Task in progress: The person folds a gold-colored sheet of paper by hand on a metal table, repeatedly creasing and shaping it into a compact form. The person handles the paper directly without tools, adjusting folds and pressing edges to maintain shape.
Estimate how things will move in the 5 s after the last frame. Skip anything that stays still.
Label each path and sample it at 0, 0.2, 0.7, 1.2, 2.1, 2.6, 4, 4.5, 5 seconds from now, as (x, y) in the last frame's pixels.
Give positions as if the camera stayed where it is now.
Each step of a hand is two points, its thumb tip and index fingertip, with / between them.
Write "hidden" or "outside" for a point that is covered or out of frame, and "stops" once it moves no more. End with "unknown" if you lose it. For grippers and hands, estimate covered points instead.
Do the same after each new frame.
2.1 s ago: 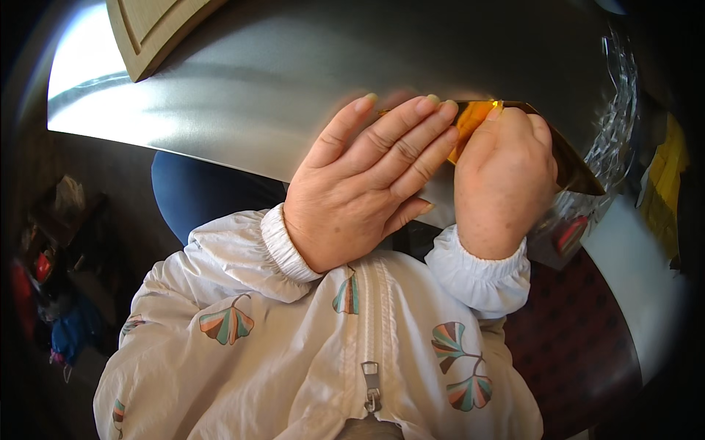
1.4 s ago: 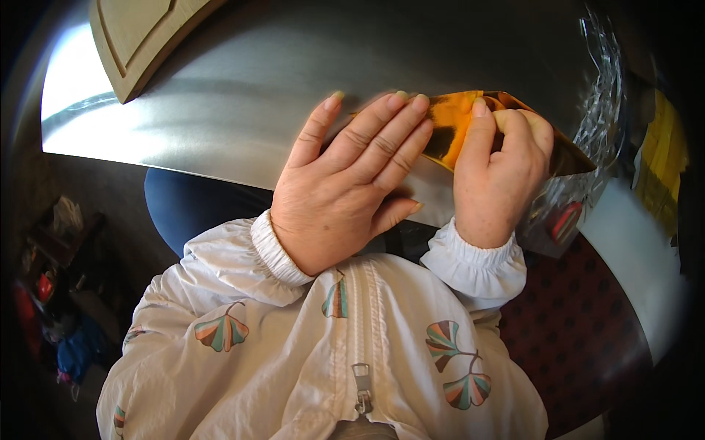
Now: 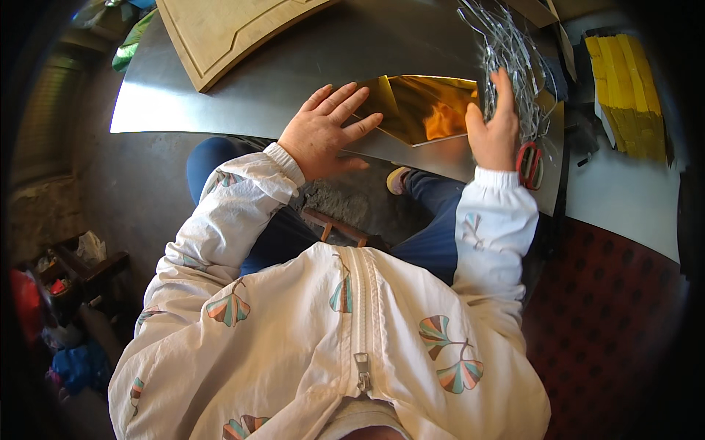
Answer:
gold foil paper: (416, 108) (398, 136) (379, 135) (381, 119) (368, 114) (365, 115) (390, 117) (391, 113) (383, 109)
left hand: (359, 162)/(381, 116) (334, 150)/(354, 124) (336, 111)/(337, 100) (359, 158)/(368, 129) (342, 114)/(338, 104) (333, 116)/(339, 105) (366, 184)/(383, 111) (366, 188)/(385, 112) (366, 179)/(384, 110)
right hand: (478, 100)/(490, 74) (449, 138)/(443, 115) (430, 140)/(431, 147) (397, 146)/(401, 120) (410, 101)/(420, 107) (402, 104)/(417, 108) (399, 101)/(414, 104) (396, 101)/(412, 102) (348, 149)/(387, 105)

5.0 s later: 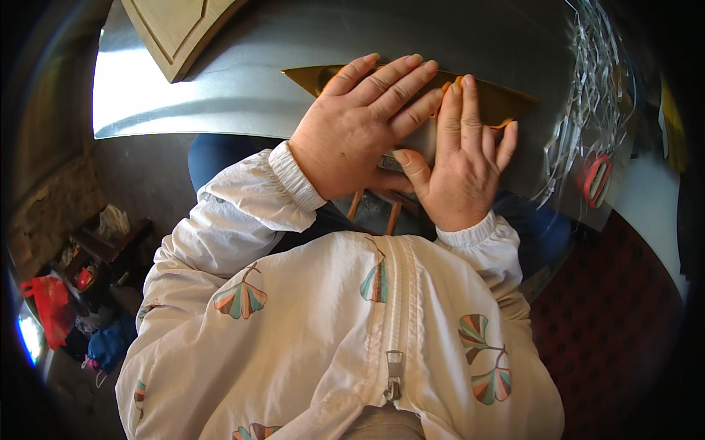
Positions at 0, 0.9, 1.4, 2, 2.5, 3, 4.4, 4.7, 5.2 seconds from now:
gold foil paper: (441, 88) (406, 82) (419, 70) (400, 85) (401, 72) (404, 62) (394, 58) (397, 61) (380, 56)
left hand: (410, 178)/(442, 90) (336, 126)/(347, 65) (353, 125)/(398, 106) (365, 146)/(389, 127) (368, 127)/(373, 111) (373, 117)/(358, 101) (352, 113)/(349, 106) (356, 111)/(349, 100) (390, 167)/(401, 103)
right hand: (389, 143)/(446, 81) (409, 139)/(436, 81) (430, 121)/(432, 56) (409, 135)/(406, 118) (403, 133)/(407, 122) (413, 121)/(416, 120) (404, 112)/(411, 126) stops

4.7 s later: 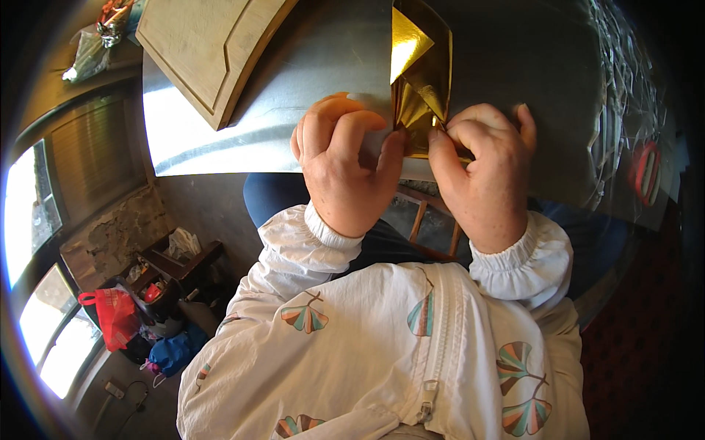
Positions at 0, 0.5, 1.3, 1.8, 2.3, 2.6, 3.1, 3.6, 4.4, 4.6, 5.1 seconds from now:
gold foil paper: (420, 81) (403, 78) (413, 94) (411, 99) (408, 99) (408, 100) (408, 102) (412, 76) (412, 68) (411, 80) (407, 70)
left hand: (392, 137)/(381, 129) (435, 187)/(432, 124) (454, 219)/(447, 137) (454, 218)/(446, 142) (439, 218)/(450, 147) (441, 217)/(443, 146) (435, 219)/(450, 150) (443, 215)/(453, 143) (444, 209)/(449, 142) (398, 166)/(393, 151) (393, 138)/(383, 131)
right hand: (439, 132)/(451, 148) (441, 135)/(452, 148) (503, 143)/(475, 117) (497, 130)/(453, 106) (474, 128)/(457, 108) (474, 127)/(457, 108) (472, 125)/(455, 106) (465, 134)/(432, 105) (439, 135)/(418, 96) (437, 133)/(414, 95) (431, 127)/(409, 93)

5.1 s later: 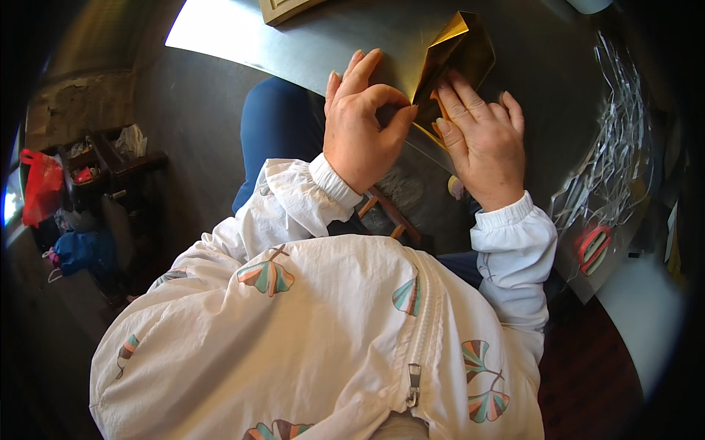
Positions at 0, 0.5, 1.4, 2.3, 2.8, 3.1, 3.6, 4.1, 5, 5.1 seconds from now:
gold foil paper: (449, 70) (447, 69) (446, 67) (447, 64) (446, 67) (445, 69) (444, 71) (438, 86) (450, 71) (451, 69)
left hand: (407, 112)/(401, 103) (407, 112)/(403, 105) (406, 104)/(394, 97) (403, 108)/(399, 101) (402, 108)/(400, 99) (394, 115)/(399, 95) (412, 168)/(420, 112) (405, 189)/(435, 135) (417, 195)/(447, 149) (419, 198)/(452, 151)
right hand: (441, 119)/(439, 87) (438, 116)/(439, 85) (435, 116)/(437, 83) (436, 119)/(435, 87) (435, 119)/(433, 89) (435, 121)/(433, 90) (436, 120)/(434, 90) (459, 115)/(440, 86) (456, 122)/(447, 91) (443, 120)/(442, 88)

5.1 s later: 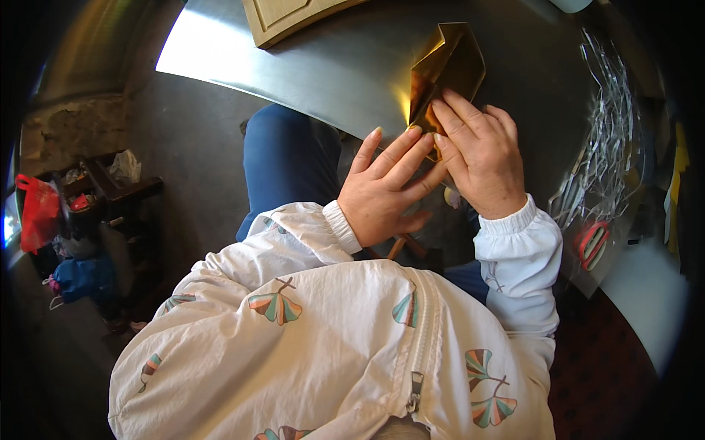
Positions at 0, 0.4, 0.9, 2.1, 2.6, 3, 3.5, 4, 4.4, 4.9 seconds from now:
gold foil paper: (443, 84) (439, 80) (455, 71) (490, 90) (493, 78) (486, 121) (502, 168) (482, 116) (483, 122) (477, 120)
left hand: (419, 213)/(448, 165) (420, 210)/(450, 168) (433, 151)/(420, 87) (456, 127)/(442, 98) (460, 111)/(467, 81) (435, 170)/(469, 134) (472, 164)/(486, 149) (452, 163)/(480, 117) (433, 196)/(478, 130) (445, 153)/(462, 137)
right hand: (438, 136)/(435, 104) (442, 117)/(436, 87) (444, 107)/(449, 73) (480, 128)/(483, 127) (458, 133)/(472, 111) (451, 185)/(461, 151) (508, 207)/(518, 167) (482, 110)/(479, 120) (498, 169)/(516, 138) (468, 177)/(481, 145)

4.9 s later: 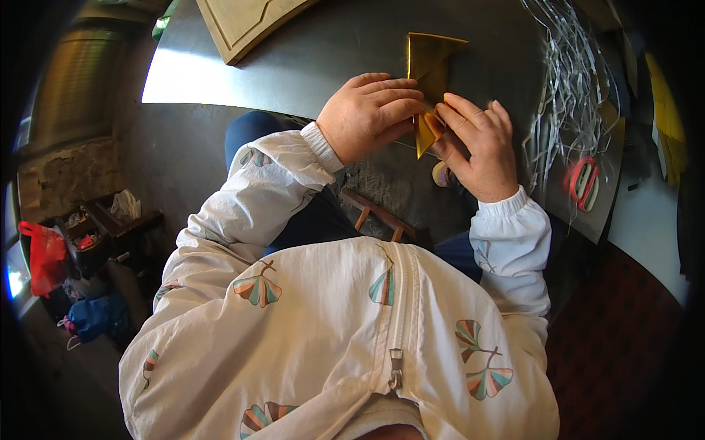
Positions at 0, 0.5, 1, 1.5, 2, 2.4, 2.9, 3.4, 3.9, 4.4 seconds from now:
gold foil paper: (432, 86) (431, 72) (433, 67) (434, 65) (435, 63) (435, 66) (431, 71) (426, 78) stops
left hand: (410, 123)/(421, 103) (409, 97)/(415, 70) (412, 94)/(414, 65) (420, 115)/(432, 79) (442, 136)/(428, 78) (442, 141)/(427, 78) (445, 162)/(430, 87) (441, 159)/(423, 90) (441, 158)/(417, 86) (443, 160)/(416, 84)
right hand: (438, 141)/(441, 108) (449, 99)/(452, 100) (440, 85)/(450, 97) (440, 79)/(448, 97) (442, 78)/(450, 98) (457, 103)/(467, 92) (442, 144)/(439, 113) (440, 145)/(436, 117) (446, 143)/(437, 116) (466, 125)/(468, 102)

